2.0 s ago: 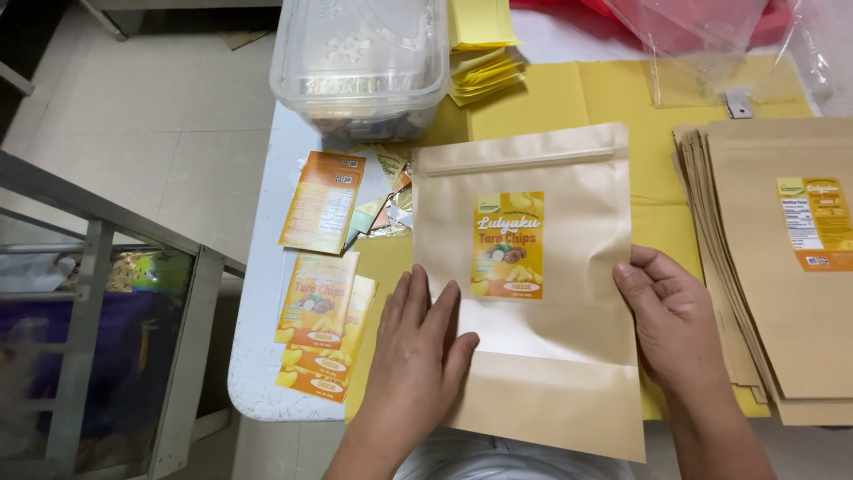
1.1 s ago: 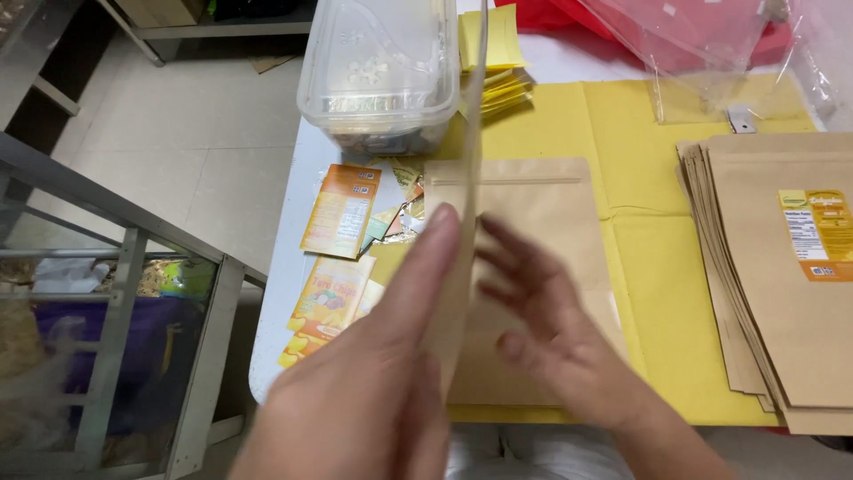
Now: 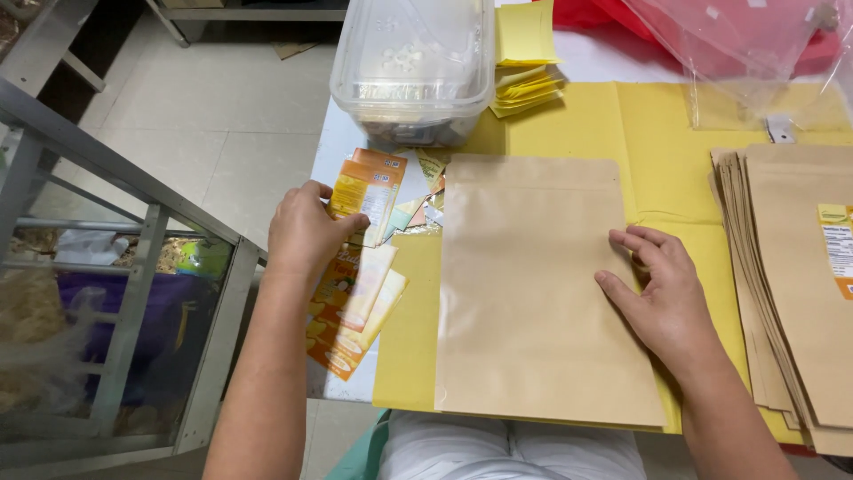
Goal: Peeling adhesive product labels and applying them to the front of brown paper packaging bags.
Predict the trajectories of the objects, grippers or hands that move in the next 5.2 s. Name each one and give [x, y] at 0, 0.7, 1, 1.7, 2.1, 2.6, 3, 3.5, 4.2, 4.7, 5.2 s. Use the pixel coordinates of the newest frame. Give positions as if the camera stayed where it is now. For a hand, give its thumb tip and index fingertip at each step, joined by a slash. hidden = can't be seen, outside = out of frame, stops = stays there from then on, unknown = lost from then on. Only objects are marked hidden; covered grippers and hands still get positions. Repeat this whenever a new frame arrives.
orange nutrition facts label: [360, 203] [564, 269] [582, 322] [588, 325] [590, 319] [591, 318] [592, 325] [594, 324] [591, 326] [592, 328] [594, 335]
left hand: [365, 219]/[328, 196] [527, 254]/[524, 236] [544, 281]/[544, 269] [539, 301]/[545, 301] [542, 297]/[544, 296] [538, 297]/[543, 301] [537, 299]/[542, 303] [538, 299]/[540, 300] [537, 294]/[537, 297] [538, 295]/[543, 297] [542, 298]/[544, 311]
right hand: [603, 278]/[613, 237] [565, 270]/[555, 253] [553, 298]/[557, 273] [545, 303]/[550, 289] [547, 303]/[552, 289] [551, 296]/[556, 294] [552, 299]/[557, 298] [554, 300]/[558, 299] [553, 297]/[554, 296] [550, 299]/[554, 297] [550, 306]/[556, 306]

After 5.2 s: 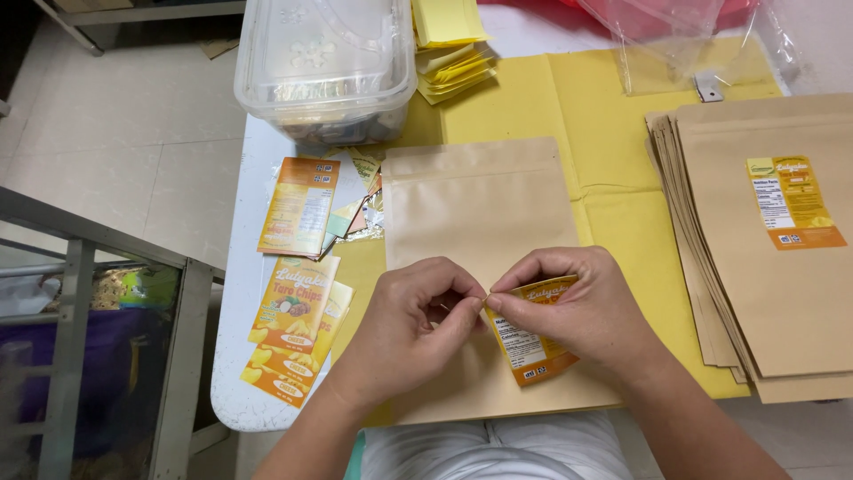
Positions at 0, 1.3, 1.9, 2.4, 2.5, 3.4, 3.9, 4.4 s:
orange nutrition facts label: [536, 329] [536, 329] [530, 324] [513, 267] [486, 263] [509, 254] [514, 278] [495, 282]
yellow label backing paper: hidden hidden hidden [506, 253] [478, 253] [472, 233] [506, 242] hidden
left hand: [478, 300]/[481, 313] [477, 304]/[483, 315] [477, 303]/[477, 312] [487, 306]/[485, 312] [503, 311]/[500, 316] [469, 262]/[451, 250] [458, 285]/[483, 260] [477, 275]/[468, 277]
right hand: [491, 304]/[497, 303] [492, 306]/[497, 305] [492, 307]/[498, 292] [507, 301]/[537, 238] [504, 306]/[516, 257] [524, 286]/[505, 262] [543, 344]/[516, 236] [489, 273]/[504, 273]

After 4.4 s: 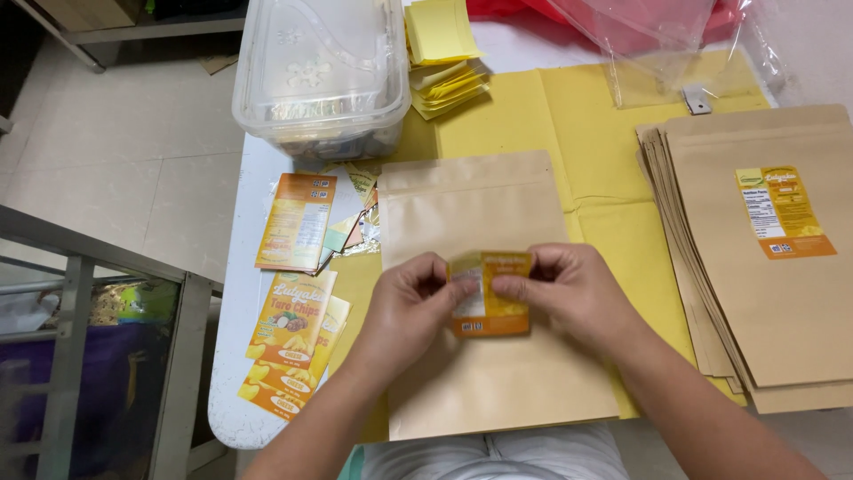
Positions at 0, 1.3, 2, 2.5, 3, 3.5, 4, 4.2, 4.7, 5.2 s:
orange nutrition facts label: [489, 295] [474, 255] [473, 252] [477, 254] [468, 243] [474, 264] [468, 264] [473, 262] [478, 257] [477, 252]
yellow label backing paper: hidden hidden hidden hidden [474, 256] [523, 431] outside outside [442, 29] [442, 29]
left hand: [471, 288]/[463, 290] [446, 248]/[447, 244] [447, 248]/[452, 220] [441, 308]/[445, 301] [437, 287]/[451, 260] [456, 457]/[453, 456] [445, 22]/[446, 41] [430, 22]/[434, 19] [409, 295]/[387, 290] [413, 314]/[397, 267]
right hand: [482, 286]/[497, 286] [493, 251]/[490, 247] [492, 244]/[483, 226] [491, 229]/[477, 212] [451, 193]/[437, 223] [448, 241]/[443, 223] [447, 293]/[438, 233] [482, 282]/[466, 241] [553, 286]/[565, 236] [544, 298]/[543, 252]

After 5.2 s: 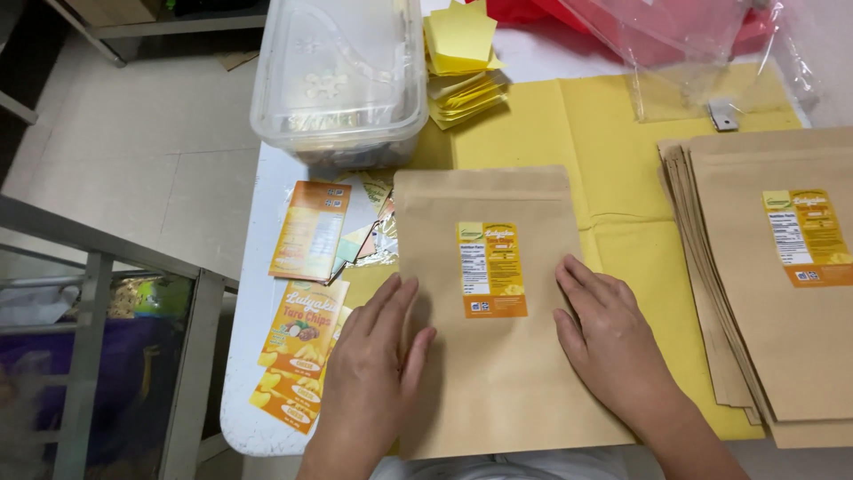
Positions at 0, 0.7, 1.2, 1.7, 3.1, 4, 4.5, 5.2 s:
brown paper pouch: [498, 304] [630, 223] [695, 234] [777, 250] stops
orange nutrition facts label: [492, 269] [636, 211] hidden hidden [786, 216] stops
yellow Taro Chips front label: [304, 327] [304, 327] [309, 323] [287, 332] [525, 289] stops
left hand: [425, 330]/[411, 282] [421, 314]/[436, 263] [320, 334]/[262, 300] [293, 360]/[250, 330] [478, 253]/[486, 255] [481, 262]/[487, 263] stops
right hand: [558, 315]/[558, 269] [690, 286]/[712, 227] unknown

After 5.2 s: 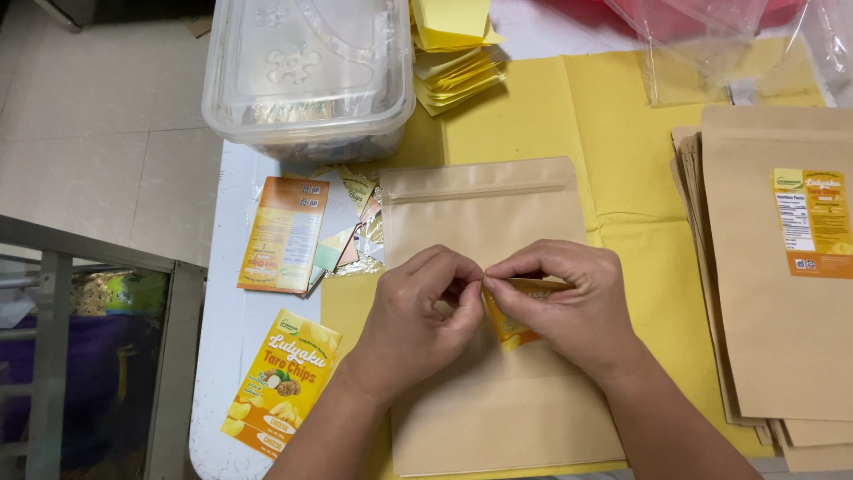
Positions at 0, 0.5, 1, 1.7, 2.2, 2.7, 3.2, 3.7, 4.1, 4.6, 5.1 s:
yellow Taro Chips front label: [525, 312] [534, 320] [532, 318] [461, 252] [480, 247] [490, 228] [487, 279] [481, 264] stops
yellow label backing paper: hidden hidden hidden [454, 242] [462, 226] [462, 211] hidden hidden hidden hidden hidden
left hand: [475, 281]/[479, 286] [480, 294]/[489, 300] [477, 293]/[482, 299] [491, 287]/[493, 295] [467, 259]/[462, 262] [483, 265]/[469, 234] [476, 272]/[474, 261] [442, 267]/[430, 253] [458, 303]/[460, 274] stops
right hand: [489, 282]/[491, 277] [494, 302]/[496, 289] [492, 302]/[495, 290] [486, 290]/[504, 247] [502, 264]/[500, 248] [515, 246]/[501, 224] [483, 269]/[488, 252] [497, 265]/[519, 221] [497, 303]/[504, 260] [501, 307]/[507, 260] [501, 309]/[507, 261]

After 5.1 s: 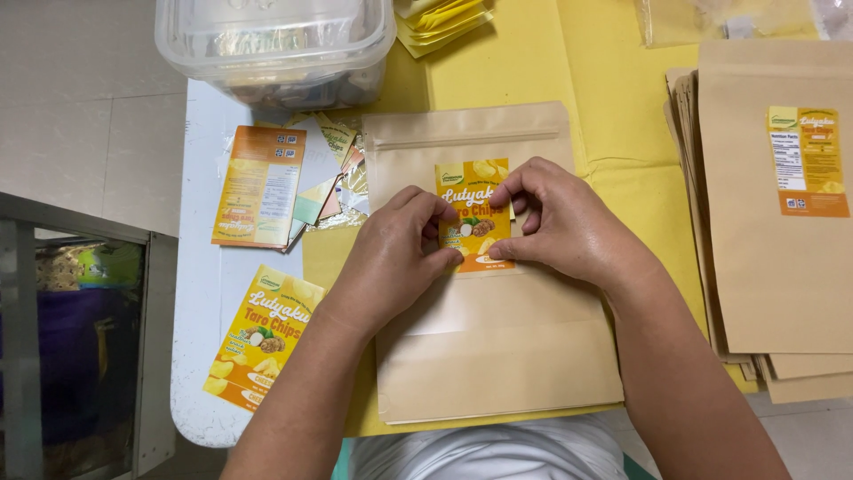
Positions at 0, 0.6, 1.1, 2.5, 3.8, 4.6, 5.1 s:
yellow Taro Chips front label: [475, 216] [472, 217] [470, 219] [489, 196] [459, 233] [475, 220] [475, 220]
yellow label backing paper: hidden hidden hidden [494, 219] outside outside outside
left hand: [450, 256]/[450, 222] [454, 255]/[462, 226] [465, 261]/[471, 199] [479, 223]/[495, 199] outside [405, 307]/[382, 267] [409, 317]/[393, 269]
right hand: [492, 257]/[498, 208] [491, 256]/[492, 216] [486, 231]/[474, 204] [452, 166]/[438, 174] [434, 277]/[425, 191] [542, 259]/[570, 197] [555, 274]/[578, 212]

